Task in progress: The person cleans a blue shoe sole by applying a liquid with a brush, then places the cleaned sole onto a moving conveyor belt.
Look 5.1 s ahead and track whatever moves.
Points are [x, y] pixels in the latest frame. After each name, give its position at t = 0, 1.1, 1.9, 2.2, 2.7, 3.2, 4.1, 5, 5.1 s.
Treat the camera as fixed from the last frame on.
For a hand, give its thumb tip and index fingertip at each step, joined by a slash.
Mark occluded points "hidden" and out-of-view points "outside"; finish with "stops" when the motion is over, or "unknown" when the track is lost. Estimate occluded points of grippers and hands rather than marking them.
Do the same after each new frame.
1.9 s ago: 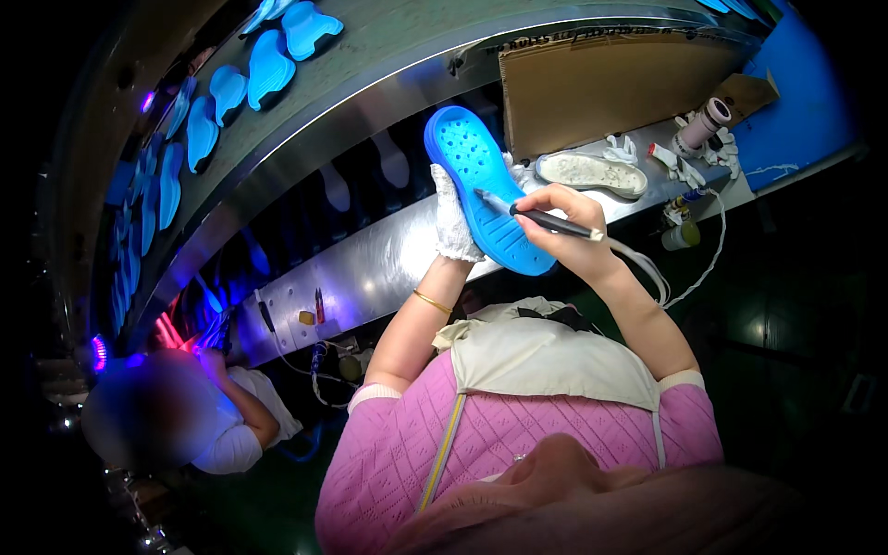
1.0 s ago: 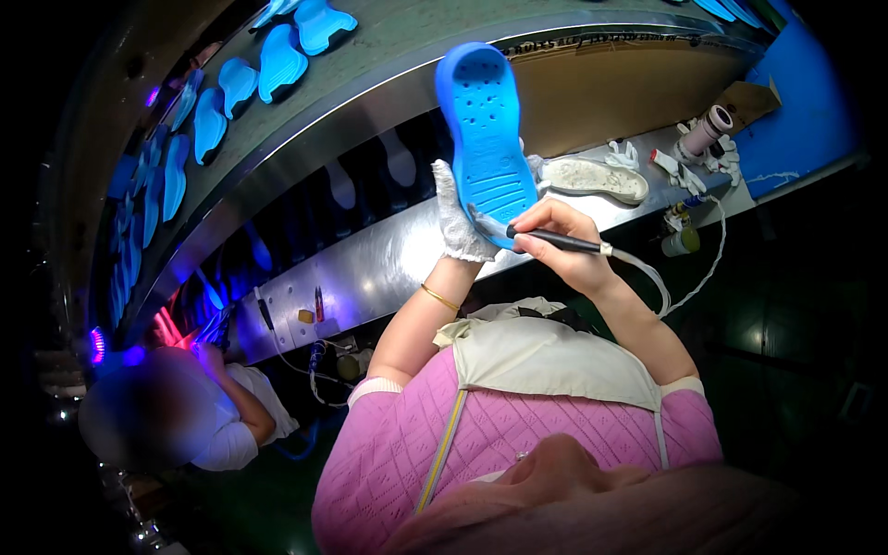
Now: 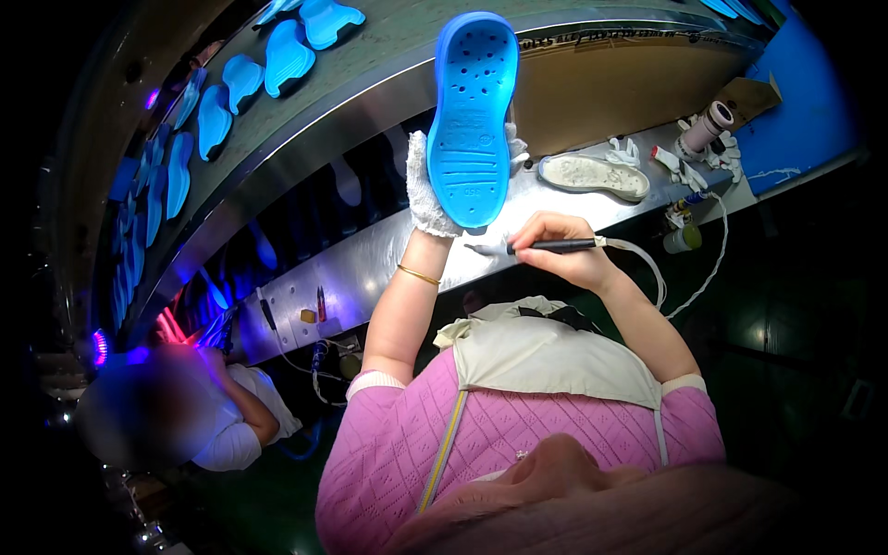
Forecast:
black-handled brush with hose: [536, 246] [578, 201] [559, 199] [594, 127] [594, 174] [676, 172] [679, 195] [638, 172] [624, 176]
blue shoe sole: [472, 122] [535, 160] [516, 153] [523, 164] [503, 151] [459, 7] outside outside outside
blue shoe sole: [329, 19] [329, 19] [329, 19] [329, 19] [329, 19] [329, 19] [329, 19] [401, 168] [415, 198]
left hand: [410, 130]/[486, 111] [487, 128]/[527, 149] [460, 151]/[525, 145] [470, 153]/[532, 156] [461, 145]/[508, 143] [420, 21]/[473, 10] outside [256, 89]/[297, 121] [288, 92]/[325, 130]
right hand: [526, 257]/[523, 249] [564, 210]/[562, 202] [558, 194]/[554, 184] [577, 133]/[577, 124] [574, 176]/[571, 171] [666, 176]/[670, 167] [667, 193]/[671, 182] [628, 170]/[632, 156] [614, 176]/[618, 164]

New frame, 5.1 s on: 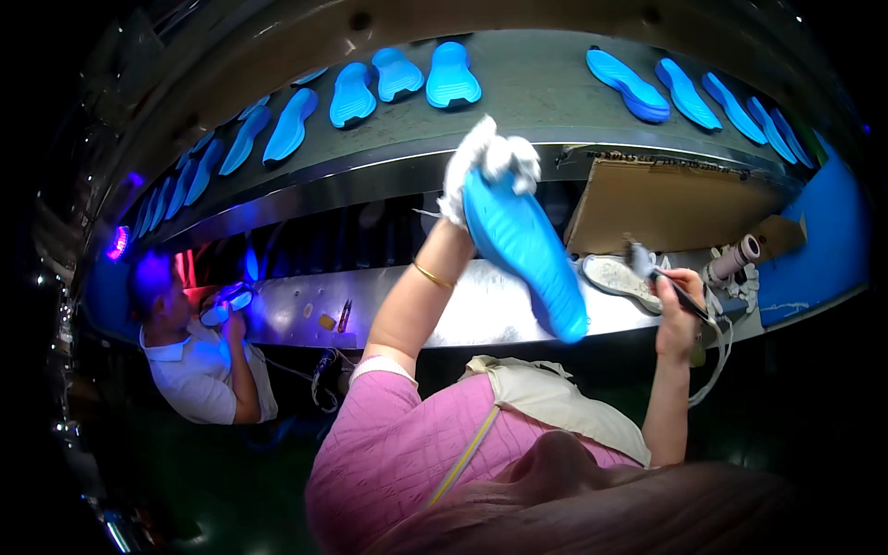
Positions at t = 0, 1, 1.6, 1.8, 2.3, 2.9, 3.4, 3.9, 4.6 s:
black-handled brush with hose: [669, 282] [587, 300] [586, 314] [580, 319] [582, 312] [593, 312] [600, 309] [624, 303] [618, 328]
blue shoe sole: [524, 250] [550, 289] [540, 262] [527, 237] [535, 214] [571, 252] [562, 259] [548, 279] [572, 292]
left hand: [468, 124]/[492, 171] [514, 220]/[571, 235] [501, 248]/[556, 261] [473, 228]/[560, 223] [486, 224]/[572, 211] [581, 220]/[586, 235] [575, 223]/[577, 236] [528, 239]/[569, 253] [534, 247]/[580, 250]
right hand: [662, 280]/[668, 272] [571, 302]/[579, 291] [570, 319]/[575, 312] [565, 322]/[569, 314] [571, 319]/[572, 313] [571, 324]/[571, 321] [591, 315]/[590, 315] [614, 294]/[622, 285] [604, 331]/[610, 318]

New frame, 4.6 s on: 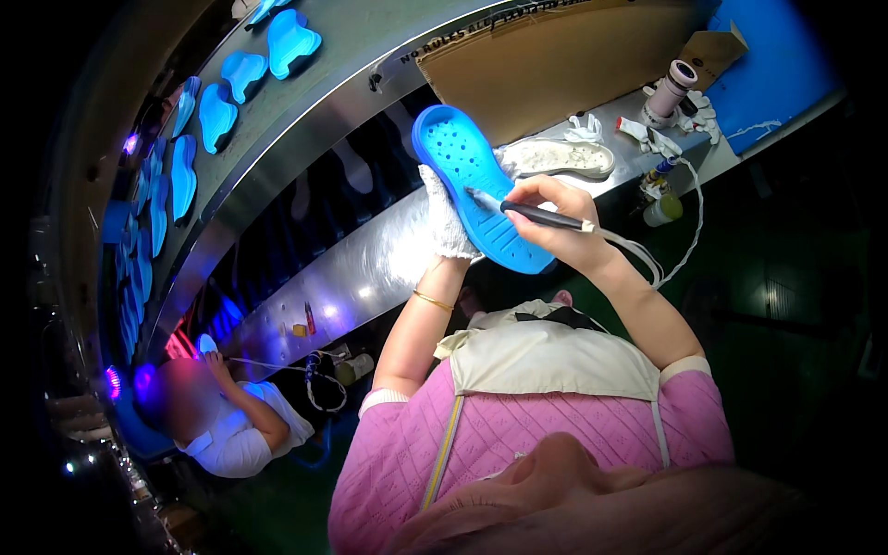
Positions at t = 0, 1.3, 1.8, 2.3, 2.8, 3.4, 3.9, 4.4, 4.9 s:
black-handled brush with hose: [527, 211] [453, 227] [459, 218] [468, 199] [513, 175] [508, 165] [532, 113] [521, 133] [535, 164]
blue shoe sole: [480, 191] [393, 127] [401, 114] [457, 115] [488, 148] [473, 121] [462, 146] [452, 145] [449, 147]
left hand: [416, 167]/[472, 146] [346, 156]/[422, 116] [345, 134]/[426, 105] [407, 98]/[459, 105] [465, 108]/[489, 131] [421, 123]/[480, 116] [415, 141]/[480, 141] [413, 138]/[464, 135] [405, 148]/[463, 142]
right hand: [512, 221]/[512, 205] [445, 227]/[445, 218] [448, 226]/[447, 218] [461, 213]/[457, 204] [504, 193]/[505, 188] [480, 172]/[484, 167] [517, 112]/[519, 105] [519, 151]/[512, 145] [529, 164]/[524, 163]

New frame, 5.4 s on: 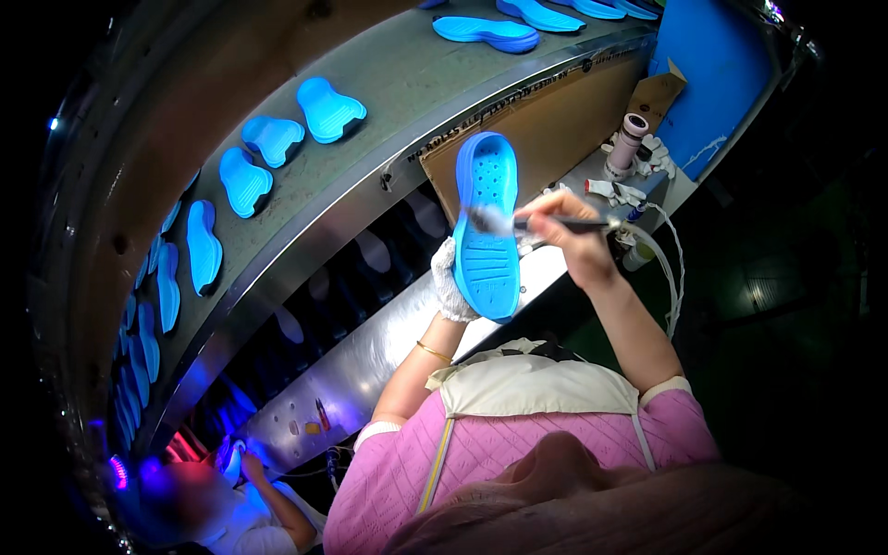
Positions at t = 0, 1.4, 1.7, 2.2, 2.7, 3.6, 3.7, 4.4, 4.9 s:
black-handled brush with hose: [544, 222] [583, 178] [560, 111] [590, 121] [538, 209] [591, 223] [595, 222] [542, 232] [510, 265]
blue shoe sole: [487, 225] [469, 173] [515, 188] [420, 63] [408, 51] stops
blue shoe sole: [272, 139] [272, 139] [272, 139] [272, 139] [272, 139] [278, 137] [272, 142] [272, 171] [424, 318]
left hand: [441, 237]/[491, 220] [424, 180]/[490, 162] [464, 181]/[514, 177] [392, 95]/[418, 73] [340, 154]/[330, 146] [305, 107]/[295, 116] [296, 99]/[287, 101] [228, 219]/[235, 204] [349, 245]/[401, 241]
right hand: [532, 222]/[528, 215] [612, 177]/[601, 170] [588, 111]/[574, 103] [616, 122]/[602, 112] [535, 213]/[533, 200] [578, 223]/[577, 211] [583, 223]/[583, 211] [534, 232]/[538, 221] [499, 269]/[502, 256]

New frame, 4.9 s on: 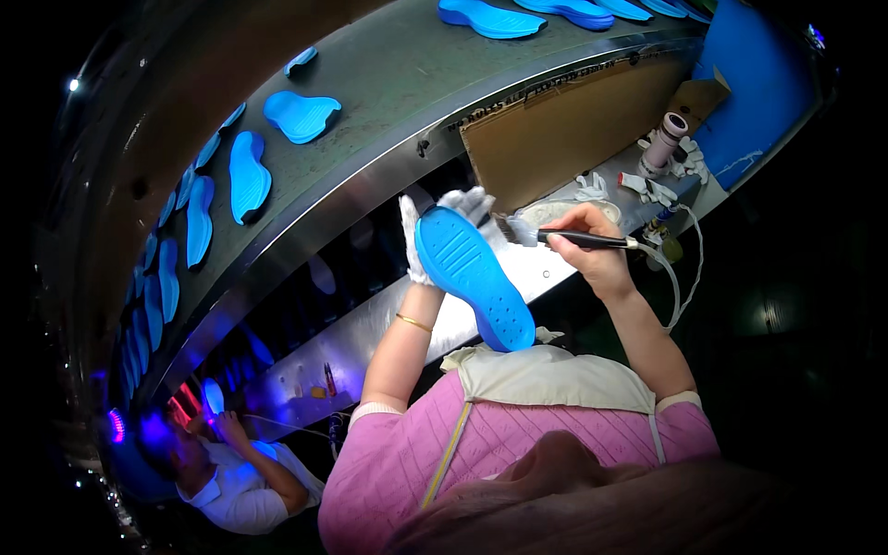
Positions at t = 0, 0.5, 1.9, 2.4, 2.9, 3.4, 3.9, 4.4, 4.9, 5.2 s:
black-handled brush with hose: [563, 237] [529, 218] [539, 263] [534, 267] [536, 264] [558, 239] [590, 233] [575, 245] [553, 284] [557, 274]
blue shoe sole: [475, 277] [513, 258] [449, 207] [451, 189] [503, 184] [520, 211] [473, 222] [532, 246] [505, 228] [501, 225]
left hand: [403, 199]/[459, 201] [442, 217]/[490, 200] [395, 231]/[477, 181] [393, 218]/[483, 168] [473, 159]/[517, 176] [522, 171]/[524, 195] [434, 179]/[493, 182] [482, 214]/[527, 212] [451, 198]/[506, 189] [444, 190]/[503, 183]
right hand: [553, 239]/[557, 228] [514, 220]/[522, 208] [524, 275]/[526, 265] [530, 278]/[527, 272] [536, 276]/[532, 274] [553, 261]/[552, 260] [579, 239]/[582, 224] [554, 243]/[563, 222] [540, 286]/[541, 273] [549, 278]/[551, 267]

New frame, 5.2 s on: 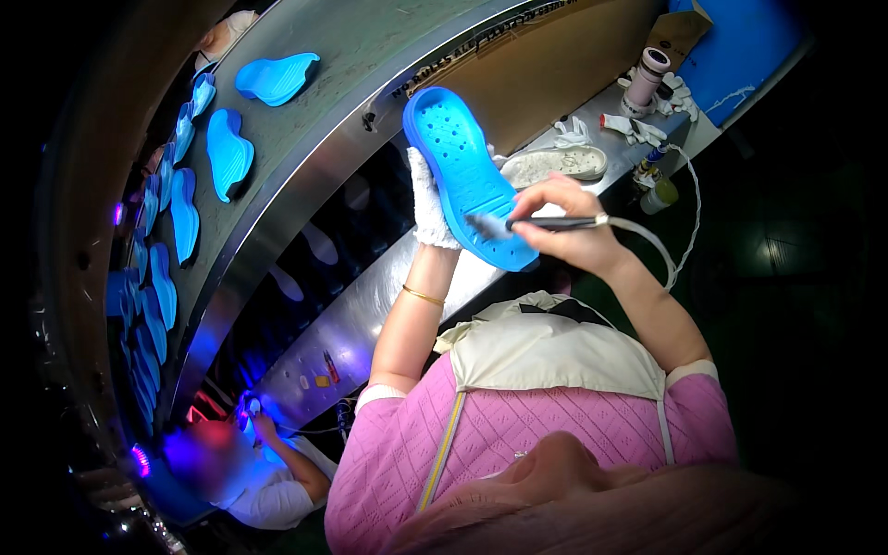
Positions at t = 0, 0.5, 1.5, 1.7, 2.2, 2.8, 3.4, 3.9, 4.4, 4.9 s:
black-handled brush with hose: [534, 223] [542, 208] [532, 235] [517, 215] [527, 198] [570, 191] [511, 226] [550, 143] [560, 157] [592, 103]
blue shoe sole: [468, 179] [465, 138] [465, 124] [497, 136] [519, 169] [512, 151] [468, 147] [478, 163] [462, 146] outside
left hand: [407, 152]/[470, 135] [407, 163]/[474, 124] [401, 130]/[477, 116] [432, 122]/[482, 127] [485, 135]/[503, 153] [452, 121]/[499, 137] [420, 160]/[480, 137] [426, 173]/[486, 159] [409, 152]/[471, 139] [399, 24]/[417, 9]
right hand: [525, 228]/[526, 216] [521, 216]/[525, 204] [523, 246]/[522, 232] [514, 226]/[509, 221] [524, 223]/[522, 217] [550, 207]/[549, 198] [496, 227]/[492, 219] [524, 143]/[524, 132] [544, 158]/[536, 157] [580, 115]/[580, 106]

